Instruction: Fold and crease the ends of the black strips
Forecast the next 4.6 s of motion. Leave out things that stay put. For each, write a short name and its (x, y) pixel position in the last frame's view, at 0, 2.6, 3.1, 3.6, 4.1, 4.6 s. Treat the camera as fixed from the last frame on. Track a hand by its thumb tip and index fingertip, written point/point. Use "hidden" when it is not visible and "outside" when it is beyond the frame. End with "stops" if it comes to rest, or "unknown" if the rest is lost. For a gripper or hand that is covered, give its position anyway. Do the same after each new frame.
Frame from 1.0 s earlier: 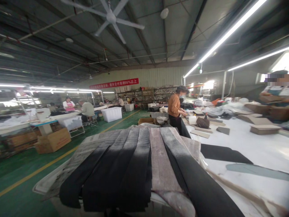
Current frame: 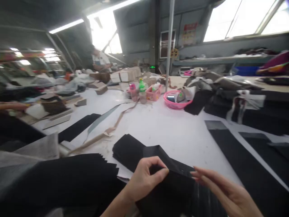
black strip with folded end: (165, 184) (178, 179) (142, 174) (153, 162) (152, 166) (151, 160)
left hand: (169, 169)/(166, 174) (179, 210)/(185, 202) (139, 155)/(145, 155) (149, 149)/(153, 149) (147, 150)/(149, 151) (199, 188)/(210, 188)

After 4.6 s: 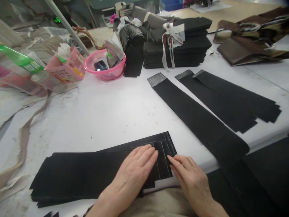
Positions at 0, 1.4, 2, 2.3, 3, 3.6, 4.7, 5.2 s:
left hand: (147, 162)/(157, 152) (162, 157)/(166, 150) (162, 153)/(166, 149) (167, 153)/(165, 149) (166, 144)/(164, 143) (167, 150)/(165, 141) (165, 143)/(166, 136) (169, 148)/(170, 146)
right hand: (176, 166)/(169, 157) (172, 160)/(166, 156) (179, 170)/(167, 163) (182, 175)/(170, 168) (182, 174)/(170, 168) (181, 175)/(169, 168) (181, 176)/(171, 172) (180, 160)/(172, 153)

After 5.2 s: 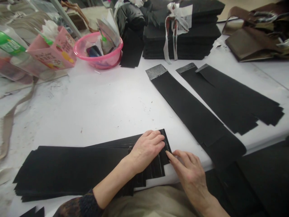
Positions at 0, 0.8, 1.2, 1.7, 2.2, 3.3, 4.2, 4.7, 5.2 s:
left hand: (163, 147)/(165, 145) (162, 149)/(165, 148) (160, 156)/(166, 151) (162, 155)/(166, 150) (158, 145)/(162, 139) (121, 176)/(129, 166) (119, 194)/(118, 173) (115, 190)/(116, 171) (115, 189)/(117, 171)
right hand: (174, 160)/(167, 152) (179, 171)/(168, 161) (181, 174)/(169, 164) (175, 162)/(166, 154) (179, 168)/(168, 158) (169, 173)/(160, 166) (143, 170)/(137, 163) stops

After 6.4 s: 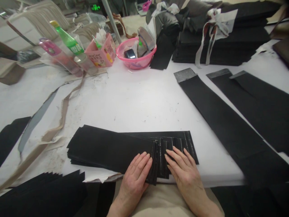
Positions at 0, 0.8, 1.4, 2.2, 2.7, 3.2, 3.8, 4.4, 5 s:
black strip with folded end: (111, 150) (110, 150) (109, 143) (108, 134) stops
small stack of black strips: (112, 153) (111, 153) (114, 144) (110, 137) stops
left hand: (145, 173)/(153, 161) (141, 171)/(151, 159) (112, 145)/(105, 132) (157, 171)/(163, 162) (158, 171)/(163, 161) (159, 172)/(164, 162) (160, 170)/(163, 165) (161, 181)/(164, 176) (156, 162)/(162, 158)
right hand: (170, 163)/(164, 156) (165, 161)/(159, 153) (163, 161)/(158, 153) (166, 158)/(158, 152) (164, 146)/(156, 138) (160, 142)/(159, 139) (160, 137)/(159, 139) (159, 138)/(159, 139) (161, 147)/(159, 140)

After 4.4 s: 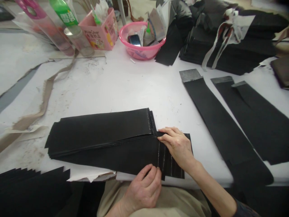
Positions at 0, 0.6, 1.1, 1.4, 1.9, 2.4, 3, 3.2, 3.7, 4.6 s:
left hand: (158, 184)/(161, 179) (156, 165)/(162, 161) (160, 166)/(163, 161) (160, 175)/(163, 169) (159, 180)/(162, 176) (160, 180)/(162, 172) (163, 184)/(160, 169) (161, 185)/(159, 170) (160, 179)/(159, 165) (150, 175)/(154, 174)
right hand: (160, 139)/(159, 140) (160, 148)/(160, 141) (160, 144)/(159, 140) (160, 139)/(160, 140) (160, 137)/(161, 137) (178, 143)/(173, 140) (172, 157)/(172, 161) (165, 161)/(167, 171) (163, 162)/(169, 175) (167, 160)/(168, 169)

